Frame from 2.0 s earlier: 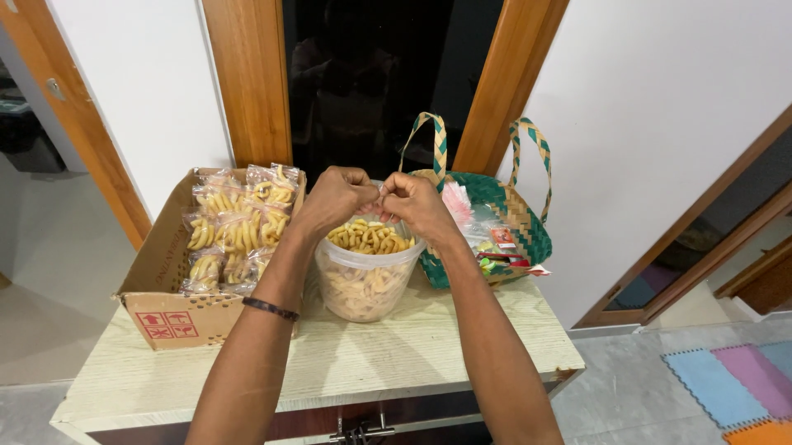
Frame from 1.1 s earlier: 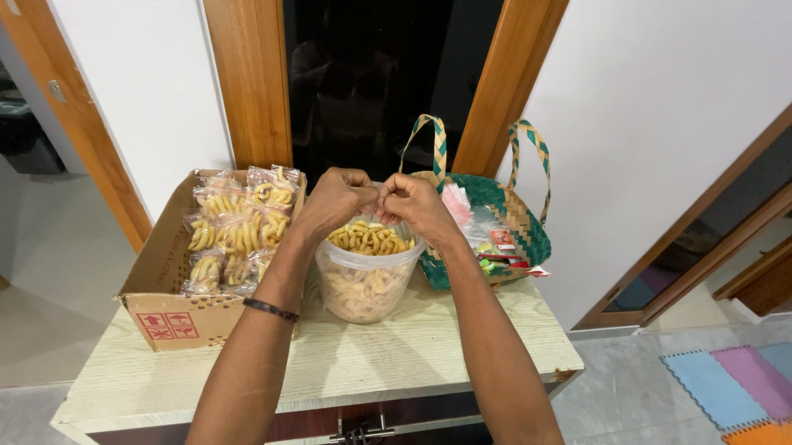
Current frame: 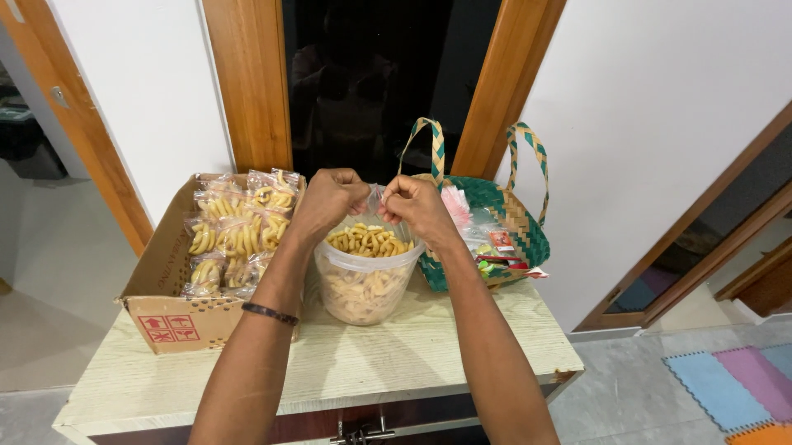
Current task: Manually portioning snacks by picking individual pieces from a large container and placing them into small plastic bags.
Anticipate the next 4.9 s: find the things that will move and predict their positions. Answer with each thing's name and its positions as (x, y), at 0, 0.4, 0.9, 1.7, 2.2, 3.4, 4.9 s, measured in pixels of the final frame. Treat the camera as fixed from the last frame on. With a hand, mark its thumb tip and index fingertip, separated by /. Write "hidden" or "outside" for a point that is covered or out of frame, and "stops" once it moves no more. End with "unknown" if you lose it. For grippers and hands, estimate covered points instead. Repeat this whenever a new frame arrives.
small clear plastic bag: (375, 198) (381, 196) (376, 195) (378, 188) (380, 201) (358, 173) (372, 193)
left hand: (372, 192)/(366, 200) (386, 206)/(383, 177) (394, 216)/(396, 176) (376, 186)/(377, 158) (393, 217)/(390, 175) (377, 189)/(359, 148) (383, 209)/(379, 163)
right hand: (386, 203)/(380, 204) (390, 199)/(384, 200) (391, 195)/(386, 195) (375, 197)/(378, 193) (385, 187)/(380, 199) (367, 248)/(354, 244) (390, 189)/(388, 173)

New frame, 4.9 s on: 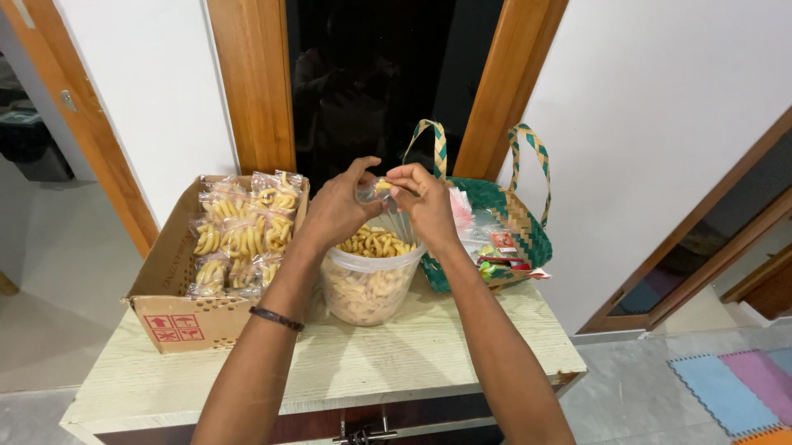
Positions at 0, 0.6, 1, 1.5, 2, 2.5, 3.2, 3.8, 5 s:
small clear plastic bag: (372, 192) (370, 192) (351, 166) (354, 169) (359, 175) (373, 188) (367, 185) (355, 180) (353, 172)
curved yellow snack stick: (384, 185) (370, 195) (365, 191) (359, 186) (353, 181) (357, 185) (362, 191) hidden hidden
left hand: (384, 207)/(380, 162) (386, 207)/(380, 163) (369, 173)/(351, 144) (372, 173)/(354, 149) (379, 186)/(358, 151) (386, 203)/(378, 160) (382, 201)/(375, 157) (371, 191)/(357, 158) (371, 182)/(350, 153)
right hand: (390, 187)/(388, 172) (393, 186)/(390, 170) (392, 202)/(377, 199) (373, 271)/(366, 275) (389, 196)/(387, 178) (389, 183)/(382, 168) (383, 205)/(368, 187) (378, 218)/(378, 206) (386, 216)/(371, 211)

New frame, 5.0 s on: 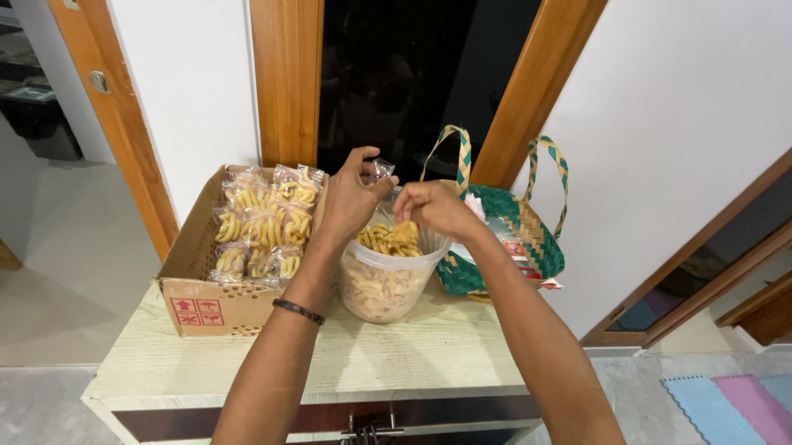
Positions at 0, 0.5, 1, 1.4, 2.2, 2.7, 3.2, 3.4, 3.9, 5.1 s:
small clear plastic bag: (377, 171) (383, 181) (387, 186) (386, 186) (386, 201) (383, 201) (386, 201) (394, 186) (388, 168) (401, 185)
curved yellow snack stick: (401, 222) (404, 172) (397, 182) (394, 185) (386, 203) (383, 207) (383, 211) (384, 200) (385, 175) (397, 188)
left hand: (394, 181)/(376, 152) (400, 194)/(391, 152) (403, 198)/(397, 156) (401, 198)/(397, 163) (384, 183)/(390, 185) (384, 180)/(389, 186) (390, 186)/(396, 188) (401, 201)/(405, 183) (388, 188)/(386, 171) (394, 201)/(400, 185)
right hand: (405, 216)/(390, 210) (419, 164)/(419, 155) (403, 176)/(404, 164) (400, 181)/(393, 171) (402, 180)/(395, 172) (389, 192)/(388, 186) (394, 191)/(396, 195) (401, 183)/(402, 189) (420, 190)/(415, 182) (429, 170)/(433, 166)

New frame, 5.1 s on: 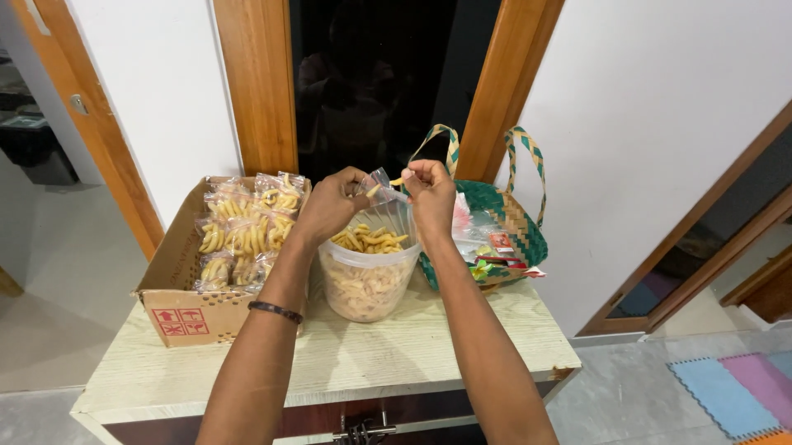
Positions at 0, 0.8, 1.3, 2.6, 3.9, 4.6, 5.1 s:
curved yellow snack stick: (372, 190) (372, 194) (374, 197) hidden (364, 200) stops
curved yellow snack stick: (397, 182) (387, 186) (383, 183) (371, 186) stops
left hand: (370, 203)/(375, 187) (377, 207)/(380, 188) (380, 209)/(384, 186) (375, 205)/(376, 191) (371, 188)/(378, 184) stops
right hand: (404, 170)/(409, 166) (394, 179)/(397, 172) (390, 181)/(389, 172) (382, 179)/(381, 177) (382, 187)/(381, 184) (376, 191)/(382, 176) (379, 189)/(387, 175)

